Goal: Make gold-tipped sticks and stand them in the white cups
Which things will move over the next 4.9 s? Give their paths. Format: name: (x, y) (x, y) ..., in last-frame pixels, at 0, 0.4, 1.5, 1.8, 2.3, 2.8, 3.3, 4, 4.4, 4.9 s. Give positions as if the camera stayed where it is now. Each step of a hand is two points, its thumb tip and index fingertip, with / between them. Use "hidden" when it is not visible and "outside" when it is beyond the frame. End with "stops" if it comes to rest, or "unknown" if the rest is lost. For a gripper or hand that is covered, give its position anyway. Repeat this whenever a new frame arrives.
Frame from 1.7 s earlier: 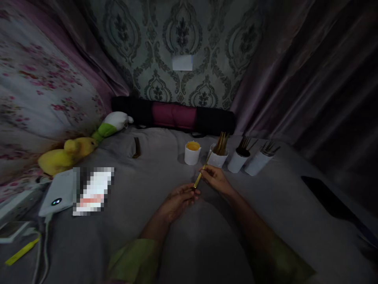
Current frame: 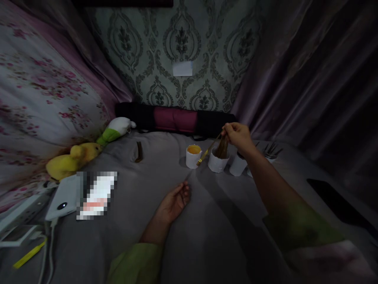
thin gold-tipped stick: (210, 148) (207, 136) (200, 142) (199, 143) (195, 145) stops
right hand: (225, 122)/(222, 129) (220, 115)/(216, 120) (208, 122)/(205, 126) (204, 127)/(201, 131) (198, 132)/(195, 135) (196, 133)/(194, 137) (197, 132)/(194, 137) (198, 134)/(194, 136) stops

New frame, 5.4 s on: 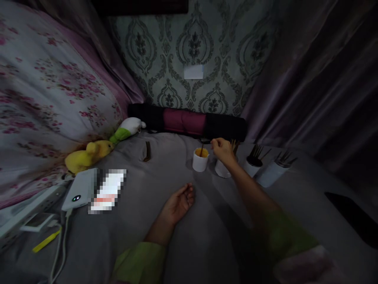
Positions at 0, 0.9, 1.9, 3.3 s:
left hand: (188, 186)/(190, 186) (188, 186)/(191, 185) (179, 173)/(180, 173) (146, 156)/(144, 156)
right hand: (214, 140)/(210, 143) (200, 175)/(197, 182) (200, 179)/(199, 187) (200, 180)/(198, 188)

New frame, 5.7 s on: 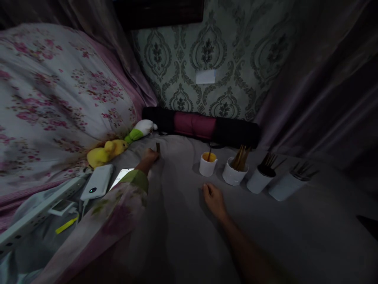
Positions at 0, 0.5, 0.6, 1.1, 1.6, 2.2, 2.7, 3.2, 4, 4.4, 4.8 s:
thin gold-tipped stick: hidden hidden hidden (161, 155) (165, 158) (176, 165) (188, 170) (190, 167) (203, 172) (213, 173) (212, 180)
left hand: (159, 155)/(159, 155) (161, 156)/(162, 156) (162, 157)/(162, 157) (166, 162)/(166, 160) (169, 168)/(171, 165) (182, 177)/(183, 173) (194, 186)/(194, 181) (195, 189)/(197, 184) (196, 193)/(201, 186) (195, 197)/(203, 189) (196, 197)/(202, 191)
right hand: (204, 185)/(203, 193) (204, 186)/(202, 193) (204, 185)/(203, 193) (204, 186)/(202, 193) (204, 185)/(202, 192) (204, 185)/(202, 192) (205, 184)/(203, 192) (207, 184)/(202, 189) (211, 182)/(205, 184) (212, 181)/(205, 183) (209, 182)/(205, 184)

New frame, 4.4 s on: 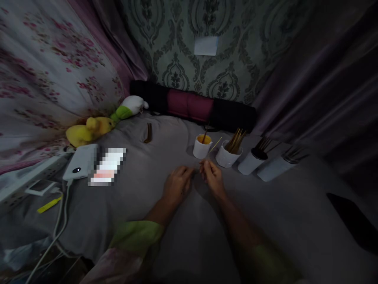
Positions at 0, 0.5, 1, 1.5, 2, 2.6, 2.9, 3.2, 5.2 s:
thin gold-tipped stick: (209, 155) (206, 161) (209, 160) (208, 158) (207, 161) (207, 160) (207, 159) (207, 162) (222, 127)
left hand: (189, 177)/(197, 170) (190, 178)/(196, 172) (190, 178)/(196, 173) (195, 179)/(198, 175) (198, 179)/(199, 175) (200, 181)/(200, 176) (200, 182)/(200, 176) (199, 182)/(200, 176) (188, 171)/(192, 169)
right hand: (207, 162)/(199, 164) (204, 163)/(199, 166) (204, 163)/(200, 164) (206, 161)/(202, 165) (206, 162)/(203, 165) (205, 163)/(201, 166) (204, 162)/(202, 167) (206, 159)/(205, 164) (244, 106)/(238, 112)

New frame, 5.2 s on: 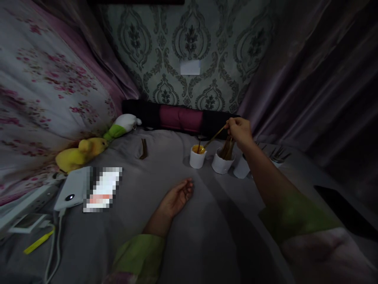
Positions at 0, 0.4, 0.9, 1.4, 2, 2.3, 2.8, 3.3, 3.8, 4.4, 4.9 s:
thin gold-tipped stick: (213, 137) (210, 139) (205, 143) (204, 145) stops
right hand: (230, 117)/(225, 122) (222, 120)/(219, 124) (213, 126)/(210, 129) (208, 130)/(206, 133) (204, 134)/(202, 137) (205, 134)/(203, 137) (206, 134)/(204, 138) (212, 135)/(208, 139) (213, 140)/(209, 147) (207, 158)/(203, 165) (202, 170)/(198, 178)

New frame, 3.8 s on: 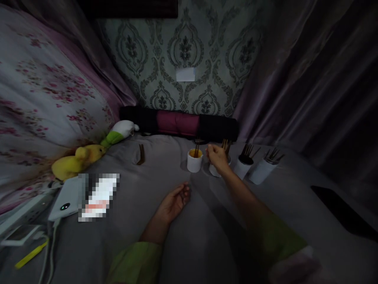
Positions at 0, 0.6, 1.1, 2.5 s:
left hand: (184, 187)/(187, 184) (184, 187)/(186, 185) (185, 187)/(186, 185) (172, 169)/(173, 168)
right hand: (209, 144)/(205, 151) (203, 161)/(199, 169) (199, 174)/(195, 182) (195, 179)/(192, 186)

